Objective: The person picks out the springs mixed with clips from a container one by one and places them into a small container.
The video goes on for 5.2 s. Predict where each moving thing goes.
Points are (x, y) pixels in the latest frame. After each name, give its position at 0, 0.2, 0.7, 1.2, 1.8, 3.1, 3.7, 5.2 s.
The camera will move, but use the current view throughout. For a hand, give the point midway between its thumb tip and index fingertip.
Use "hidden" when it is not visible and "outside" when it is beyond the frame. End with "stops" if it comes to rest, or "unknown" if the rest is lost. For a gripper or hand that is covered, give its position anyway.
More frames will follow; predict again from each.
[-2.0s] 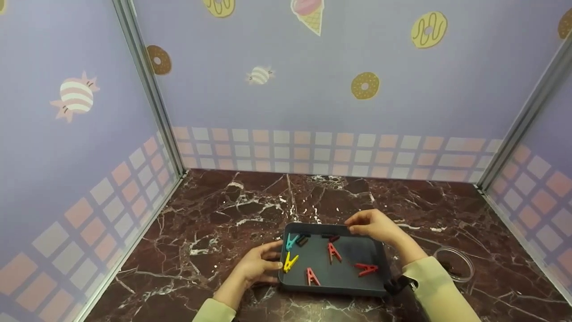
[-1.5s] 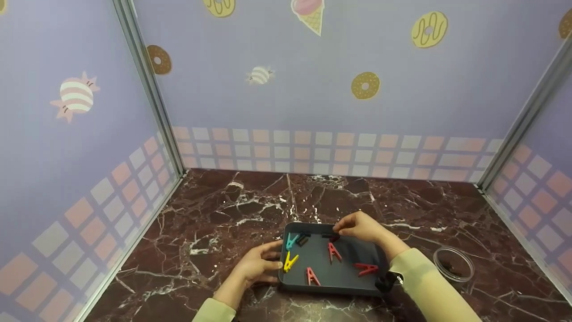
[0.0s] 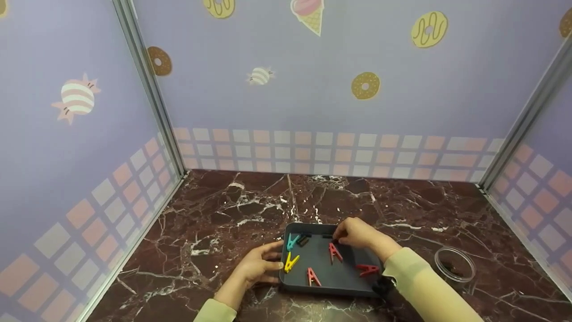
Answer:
small brown spring: (335, 240) (336, 240) (338, 242) (338, 243) (344, 241) (400, 245) (446, 250) hidden
right hand: (334, 235) (335, 237) (336, 244) (336, 244) (341, 238) (397, 242) (441, 247) (445, 251)

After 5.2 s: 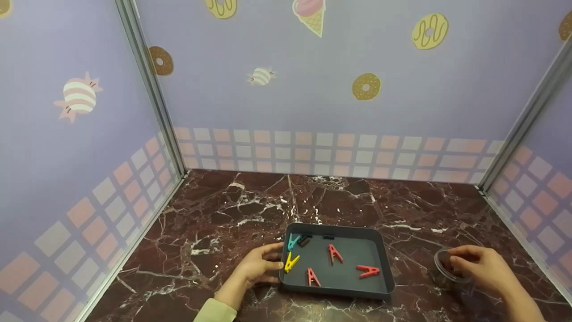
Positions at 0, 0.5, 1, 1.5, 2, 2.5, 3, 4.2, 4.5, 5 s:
right hand: (444, 252) (437, 244) (425, 237) (405, 231) (380, 224) (358, 219) (336, 220) (332, 238) stops

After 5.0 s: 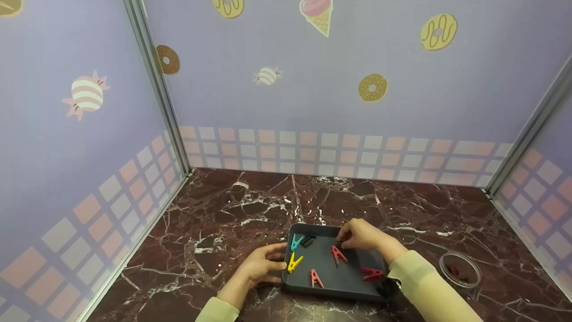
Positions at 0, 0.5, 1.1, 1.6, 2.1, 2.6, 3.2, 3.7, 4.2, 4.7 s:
small black spring: (339, 244) (343, 238) (354, 235) (372, 238) (402, 241) (435, 248) (455, 258) hidden hidden hidden
right hand: (337, 240) (340, 235) (352, 233) (369, 236) (398, 238) (432, 245) (451, 255) (452, 261) (450, 258) (437, 246)

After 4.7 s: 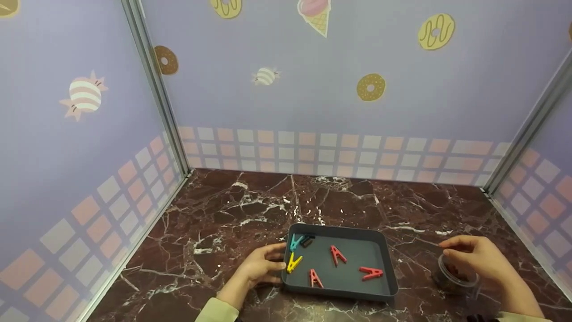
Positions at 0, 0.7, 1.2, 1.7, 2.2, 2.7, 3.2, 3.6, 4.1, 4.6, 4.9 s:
small brown spring: (308, 241) (308, 241) (308, 241) (308, 241) (308, 241) (308, 241) (308, 248) (308, 248) (310, 247) (318, 241) (329, 241)
right hand: (436, 245) (393, 227) (360, 221) (330, 222) (307, 230) (305, 238) (304, 248) (306, 247) (309, 245) (316, 240) (327, 239)

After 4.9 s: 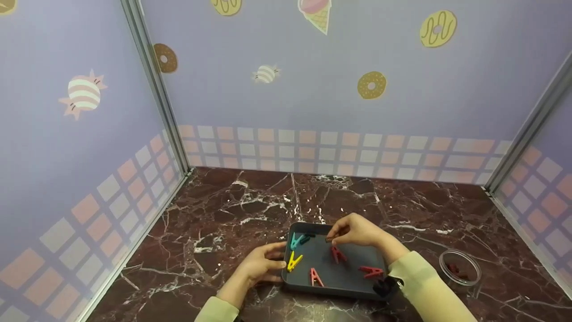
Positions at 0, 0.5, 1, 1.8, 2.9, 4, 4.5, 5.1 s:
small brown spring: (329, 240) (352, 240) (379, 244) (440, 251) (452, 259) hidden hidden hidden
right hand: (327, 238) (349, 239) (377, 244) (435, 248) (447, 253) (403, 233) (366, 227) (325, 227)

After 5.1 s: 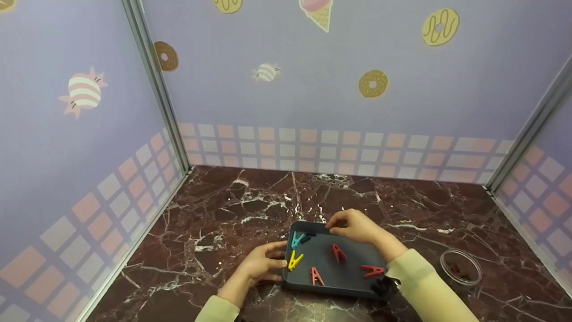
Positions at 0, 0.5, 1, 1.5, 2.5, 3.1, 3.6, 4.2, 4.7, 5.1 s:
small black spring: (305, 239) (305, 239) (305, 239) (304, 242) (309, 242) (319, 237) (336, 238) (374, 242) (413, 243) (445, 248)
right hand: (326, 226) (306, 224) (302, 232) (300, 241) (307, 239) (317, 235) (334, 236) (372, 239) (411, 239) (440, 245)

